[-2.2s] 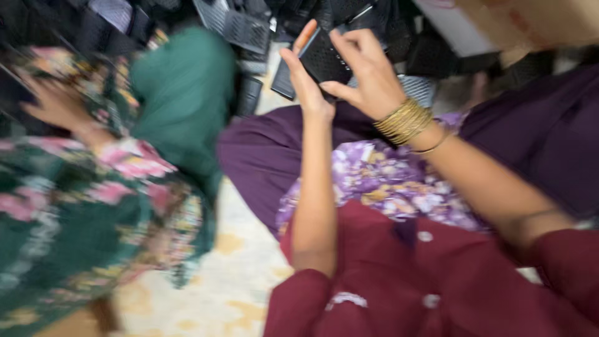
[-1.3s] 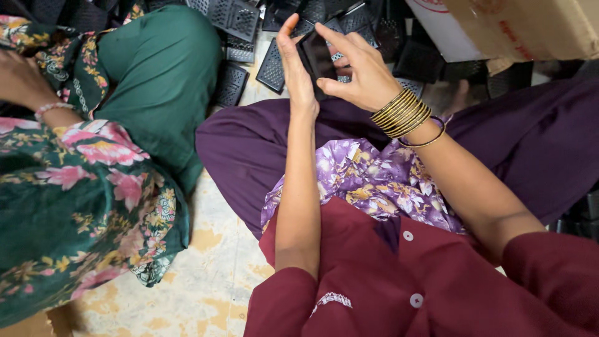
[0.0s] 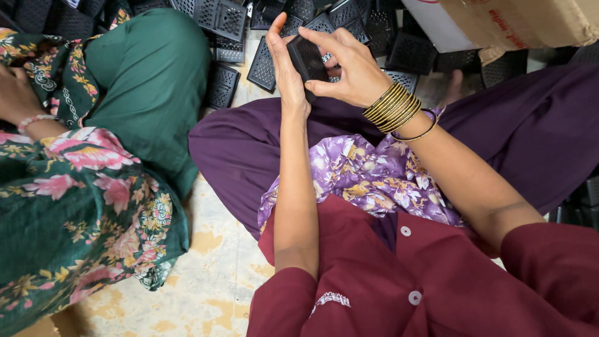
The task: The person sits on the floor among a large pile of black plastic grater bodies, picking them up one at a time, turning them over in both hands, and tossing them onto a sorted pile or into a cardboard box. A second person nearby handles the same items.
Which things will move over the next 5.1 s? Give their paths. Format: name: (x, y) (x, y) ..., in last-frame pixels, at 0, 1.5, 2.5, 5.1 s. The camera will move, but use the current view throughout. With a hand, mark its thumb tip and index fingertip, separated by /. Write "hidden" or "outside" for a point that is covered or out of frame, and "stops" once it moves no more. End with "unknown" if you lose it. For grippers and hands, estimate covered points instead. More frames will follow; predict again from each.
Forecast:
black plastic grater body: (308, 64) (301, 43) hidden hidden
left hand: (269, 37)/(282, 14) (254, 17)/outside (169, 56)/(207, 37) unknown
right hand: (310, 87)/(302, 27) (302, 73)/(289, 1) (365, 2)/(375, 4) unknown

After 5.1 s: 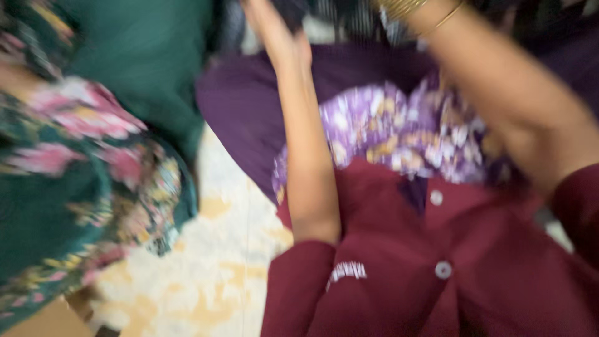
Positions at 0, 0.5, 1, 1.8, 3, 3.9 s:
black plastic grater body: hidden hidden (361, 4) outside outside hidden

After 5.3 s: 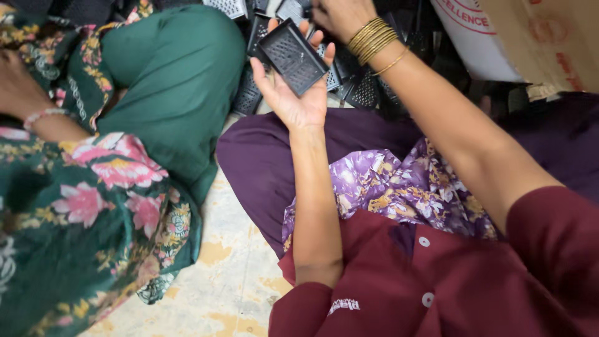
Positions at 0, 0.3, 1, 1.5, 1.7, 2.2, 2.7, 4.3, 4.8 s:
black plastic grater body: (293, 57) (306, 62) (369, 69) (353, 67) (349, 69) (348, 71) (349, 69) hidden hidden
black plastic grater body: hidden hidden (387, 48) (366, 58) (362, 59) (362, 64) (362, 66) hidden hidden
left hand: (257, 62)/(272, 25) (272, 43)/(296, 24) (355, 49)/(370, 20) (332, 45)/(345, 18) (325, 46)/(340, 18) (326, 44)/(343, 19) (329, 48)/(341, 21) (264, 67)/(285, 44) (284, 54)/(292, 49)

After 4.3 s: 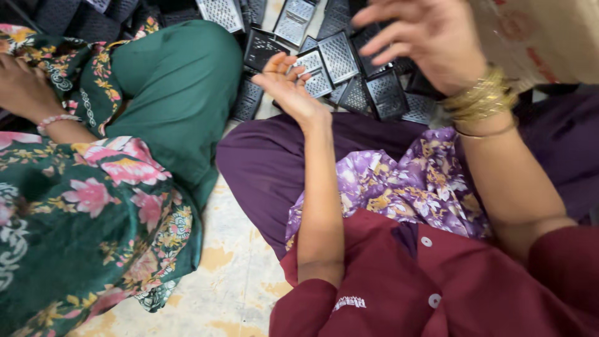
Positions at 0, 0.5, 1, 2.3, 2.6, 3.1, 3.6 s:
black plastic grater body: hidden hidden (342, 14) (339, 43) (337, 54) (331, 59) (334, 62)
left hand: (262, 75)/(281, 54) (281, 63)/(289, 58) (258, 86)/(254, 77) (311, 64)/(295, 35) (299, 54)/(314, 31) (303, 53)/(311, 24) (308, 53)/(313, 23)

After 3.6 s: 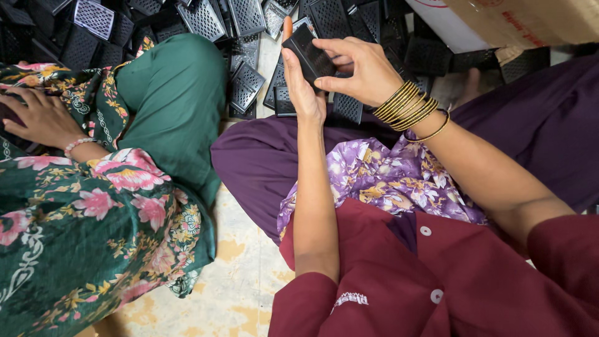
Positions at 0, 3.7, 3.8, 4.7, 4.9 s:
black plastic grater body: hidden hidden outside (311, 59) (306, 61)
left hand: (281, 52)/(287, 20) (270, 44)/(256, 36) (278, 41)/(253, 23) (270, 59)/(301, 21) (268, 58)/(289, 21)

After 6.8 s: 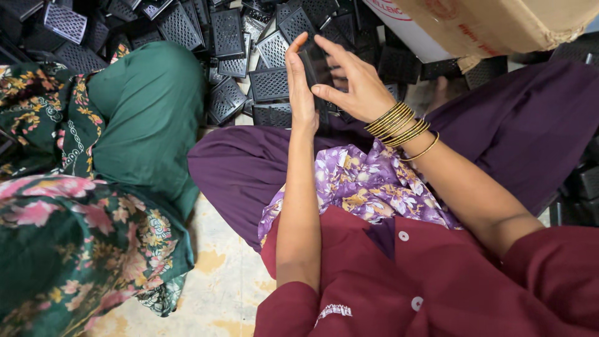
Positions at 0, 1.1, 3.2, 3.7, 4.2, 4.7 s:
black plastic grater body: (313, 66) (308, 80) hidden hidden hidden hidden
black plastic grater body: (322, 64) (317, 78) hidden hidden hidden hidden
black plastic grater body: hidden hidden hidden hidden (284, 53) (298, 71)
black plastic grater body: hidden hidden hidden (321, 66) (312, 118) (370, 100)
left hand: (287, 56)/(304, 37) (257, 64)/(280, 51) (241, 67)/(247, 59) (243, 71)/(246, 62) (253, 52)/(252, 29) (252, 57)/(275, 28)
right hand: (316, 93)/(320, 37) (319, 100)/(317, 47) outside (313, 40)/(300, 29) (303, 95)/(284, 84) (358, 73)/(352, 72)

